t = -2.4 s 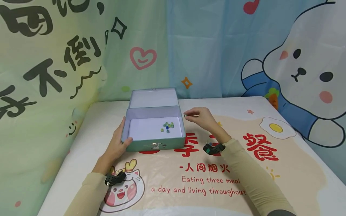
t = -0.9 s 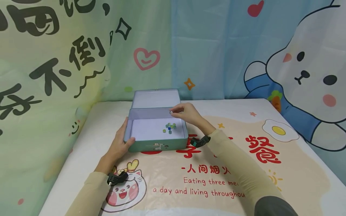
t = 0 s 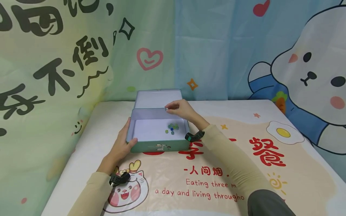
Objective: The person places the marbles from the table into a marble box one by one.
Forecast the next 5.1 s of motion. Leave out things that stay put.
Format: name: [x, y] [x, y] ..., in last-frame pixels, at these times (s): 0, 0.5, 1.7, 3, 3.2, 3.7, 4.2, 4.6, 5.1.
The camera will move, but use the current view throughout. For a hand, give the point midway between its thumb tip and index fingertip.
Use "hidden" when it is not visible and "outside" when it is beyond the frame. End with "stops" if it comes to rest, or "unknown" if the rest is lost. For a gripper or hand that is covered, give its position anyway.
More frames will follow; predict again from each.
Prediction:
pale green glass marble: [167, 109] [163, 112] [159, 122] [160, 127] [161, 126] [166, 129] stops
right hand: [171, 110] [167, 112] [163, 123] [166, 126] [166, 126] [164, 121] [171, 113] [182, 115] [195, 121]

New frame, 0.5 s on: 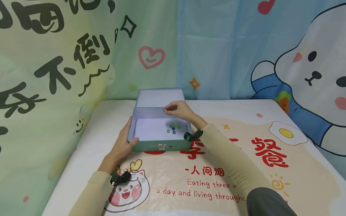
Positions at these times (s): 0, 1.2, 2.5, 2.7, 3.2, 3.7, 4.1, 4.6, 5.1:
pale green glass marble: [165, 111] [160, 121] [162, 126] [163, 125] [168, 129] stops
right hand: [169, 112] [165, 122] [168, 126] [167, 125] [165, 120] [173, 112] [184, 114] [197, 121] [210, 130]

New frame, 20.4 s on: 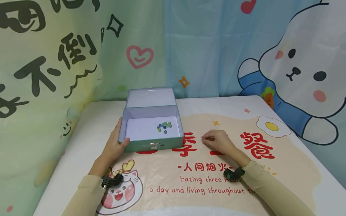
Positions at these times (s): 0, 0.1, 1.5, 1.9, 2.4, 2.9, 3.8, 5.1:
clear glass marble: [203, 139] [202, 138] [192, 126] [188, 122] [180, 121] [172, 118] [161, 112] [152, 113]
right hand: [205, 139] [204, 138] [196, 126] [191, 123] [184, 121] [176, 119] [165, 112] [156, 113]

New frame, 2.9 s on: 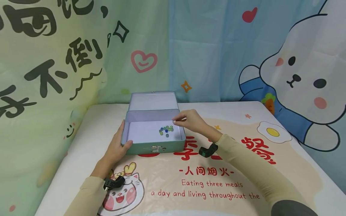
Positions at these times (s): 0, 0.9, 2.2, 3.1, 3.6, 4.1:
clear glass marble: [174, 121] [163, 115] [154, 116] [155, 126] [156, 128] [156, 129]
right hand: [178, 122] [167, 116] [159, 116] [160, 125] [160, 127] [161, 128]

